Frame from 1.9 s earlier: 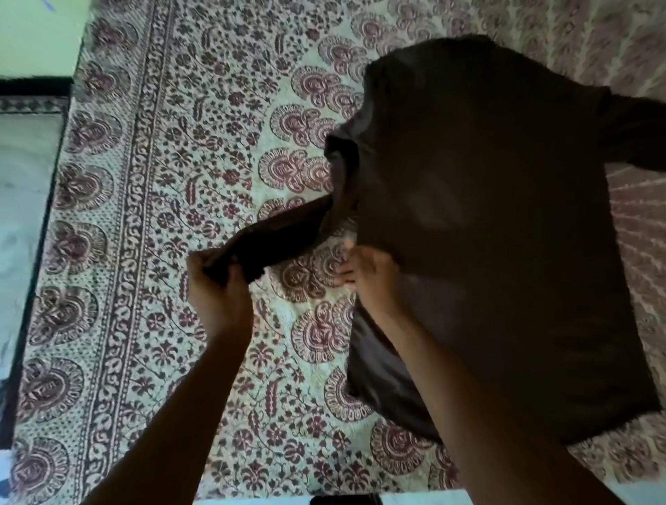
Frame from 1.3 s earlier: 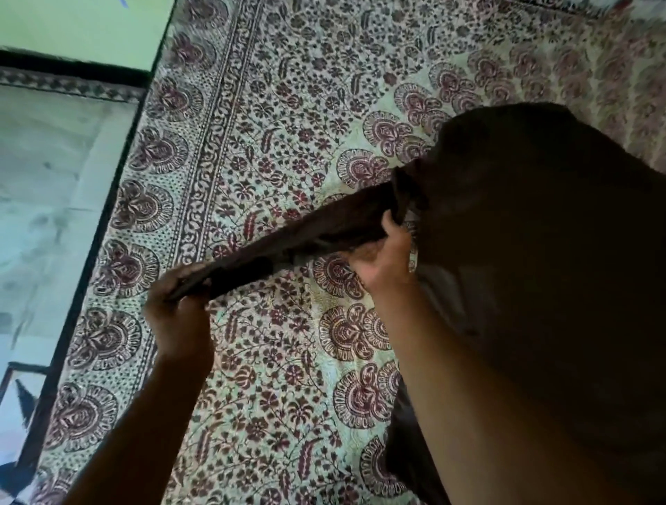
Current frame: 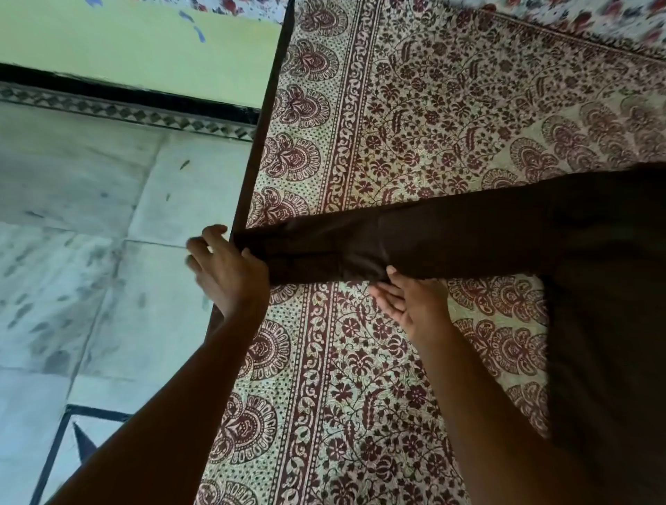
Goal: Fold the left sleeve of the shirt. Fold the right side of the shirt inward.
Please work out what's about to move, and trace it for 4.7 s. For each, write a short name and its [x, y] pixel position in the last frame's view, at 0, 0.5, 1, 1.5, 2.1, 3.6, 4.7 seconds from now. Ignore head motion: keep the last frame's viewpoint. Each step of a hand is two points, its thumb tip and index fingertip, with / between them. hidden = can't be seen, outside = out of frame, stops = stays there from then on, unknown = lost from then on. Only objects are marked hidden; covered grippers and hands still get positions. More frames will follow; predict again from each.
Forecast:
dark brown long-sleeved shirt: [614, 312] [645, 331] [645, 331] [645, 331] [645, 331] outside outside
left hand: [248, 255]/[227, 237] [339, 256]/[336, 218] [491, 264]/[498, 235] [569, 260]/[578, 233] [584, 315]/[581, 274] [549, 471]/[540, 460] [559, 451]/[561, 414]
right hand: [388, 271]/[385, 280] [377, 258]/[398, 224] [551, 258]/[575, 255] [601, 267]/[619, 257] [630, 313]/[653, 300] [576, 371]/[578, 330] [571, 362]/[576, 326]

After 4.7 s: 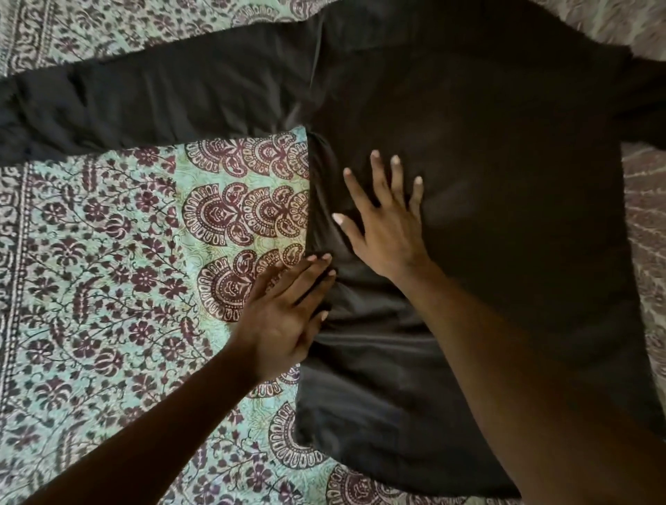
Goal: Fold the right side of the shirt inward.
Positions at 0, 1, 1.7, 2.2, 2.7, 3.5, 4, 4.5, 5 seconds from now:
dark brown long-sleeved shirt: [468, 213] [465, 227] [478, 271] [478, 281] [466, 264] [463, 281] [463, 281] [466, 266] [468, 226]
left hand: [321, 309]/[328, 271] [317, 268]/[323, 236] [320, 421]/[299, 388] [308, 417]/[297, 407] [305, 314]/[319, 280] [289, 313]/[294, 271] [350, 469]/[360, 405] [309, 317]/[315, 279] [311, 346]/[322, 316]
right hand: [342, 214]/[351, 174] [333, 348]/[335, 301] [375, 477]/[391, 416] [383, 358]/[404, 316] [343, 388]/[349, 332] [305, 400]/[319, 346] [399, 327]/[408, 299] [325, 464]/[316, 408] [327, 206]/[335, 165]

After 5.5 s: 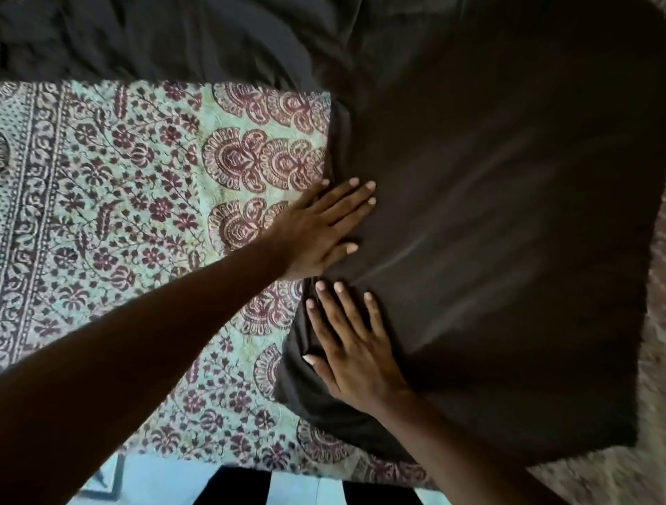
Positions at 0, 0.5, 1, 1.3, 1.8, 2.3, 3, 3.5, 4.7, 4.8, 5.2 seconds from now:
dark brown long-sleeved shirt: [489, 198] [474, 237] stops
left hand: [353, 240]/[364, 198] [290, 362]/[311, 320] [333, 426]/[367, 391] [364, 391]/[383, 335] [419, 411]/[430, 352] [478, 420]/[488, 362] [499, 463]/[528, 417] [476, 437]/[494, 390] [332, 413]/[332, 358] [324, 392]/[325, 348] [228, 168]/[236, 161]
right hand: [312, 350]/[318, 298] [328, 400]/[340, 354] [446, 395]/[479, 370] [451, 406]/[483, 383] [524, 430]/[547, 413] [552, 421]/[575, 402] [582, 440]/[612, 425] [547, 399]/[572, 372] [416, 432]/[459, 420] [406, 420]/[440, 401] [314, 196]/[317, 184]

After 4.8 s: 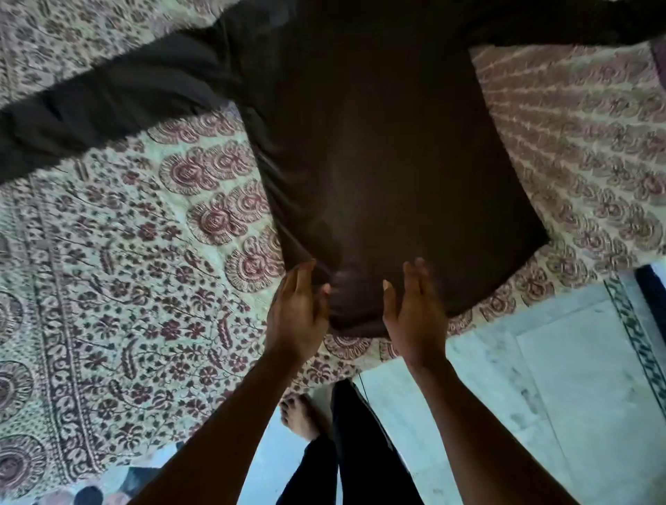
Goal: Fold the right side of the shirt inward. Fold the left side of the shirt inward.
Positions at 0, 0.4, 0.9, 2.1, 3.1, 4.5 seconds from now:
dark brown long-sleeved shirt: [375, 151] [375, 151] [375, 151] [362, 107] [356, 153] [399, 153]
left hand: [325, 287]/[314, 263] [197, 159]/[199, 157] [16, 175]/[1, 173] [184, 86]/[181, 75] [395, 71]/[394, 50] [319, 243]/[299, 225]
right hand: [388, 283]/[407, 267] [258, 159]/[257, 152] [98, 127]/[98, 128] outside [486, 9]/outside [331, 198]/[329, 197]

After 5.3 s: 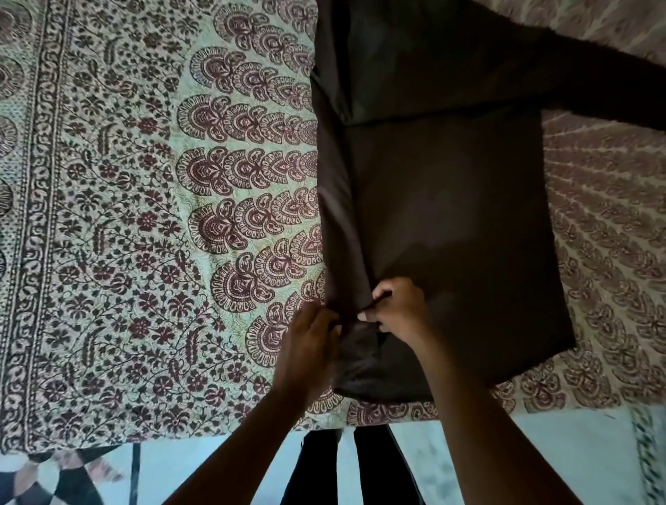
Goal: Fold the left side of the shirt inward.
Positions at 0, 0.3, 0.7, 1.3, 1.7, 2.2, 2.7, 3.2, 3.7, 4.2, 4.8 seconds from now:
dark brown long-sleeved shirt: [442, 177] [437, 175] [437, 182] [436, 175] [434, 176] [430, 173] [436, 171] [434, 172] [435, 163] [428, 166] [431, 155]
left hand: [337, 330]/[338, 319] [341, 354]/[332, 300] [341, 321]/[325, 260] [331, 288]/[326, 247] [346, 352]/[340, 281] [341, 358]/[343, 307] [358, 311]/[342, 233] [354, 272]/[330, 188] [353, 234]/[339, 181] [341, 168]/[337, 122] [343, 127]/[344, 109]
right hand: [360, 320]/[375, 309] [363, 357]/[376, 341] [360, 288]/[356, 274] [349, 356]/[355, 337] [352, 269]/[342, 259] [333, 232]/[316, 195] [337, 184]/[328, 146] [334, 152]/[322, 126] [353, 130]/[337, 105] [383, 60]/[383, 30] [411, 42]/[428, 17]

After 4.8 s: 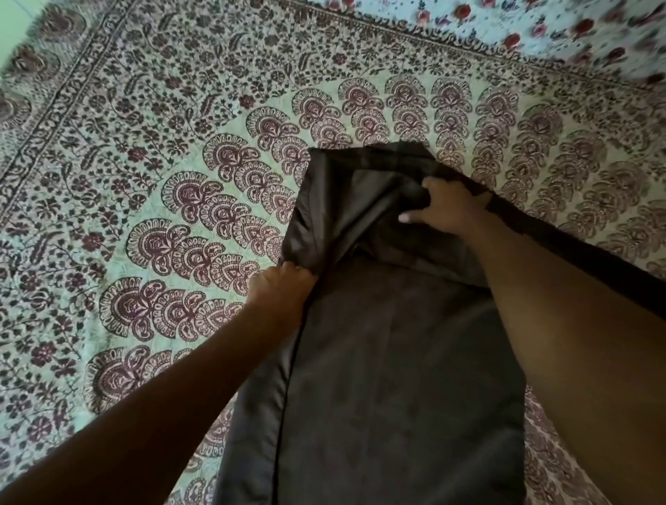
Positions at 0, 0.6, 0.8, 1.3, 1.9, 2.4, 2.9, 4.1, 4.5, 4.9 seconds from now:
dark brown long-sleeved shirt: [390, 349] [393, 343] [394, 344] [392, 369] [380, 407] [380, 448] [382, 439] [396, 348] [403, 331] [405, 323]
left hand: [295, 298]/[304, 273] [324, 281]/[329, 220] [330, 275]/[327, 225] [327, 306]/[334, 274] [275, 424]/[274, 403] [292, 463]/[278, 415] [258, 486]/[267, 436] [311, 200]/[312, 184] [310, 185]/[329, 166] [316, 178]/[325, 163]
right hand: [395, 219]/[422, 191] [502, 271]/[516, 253] [503, 260]/[513, 256] [309, 417]/[328, 405] [335, 471]/[356, 397] outside outside [350, 263]/[364, 256] [367, 270]/[371, 276] [370, 270]/[375, 276]

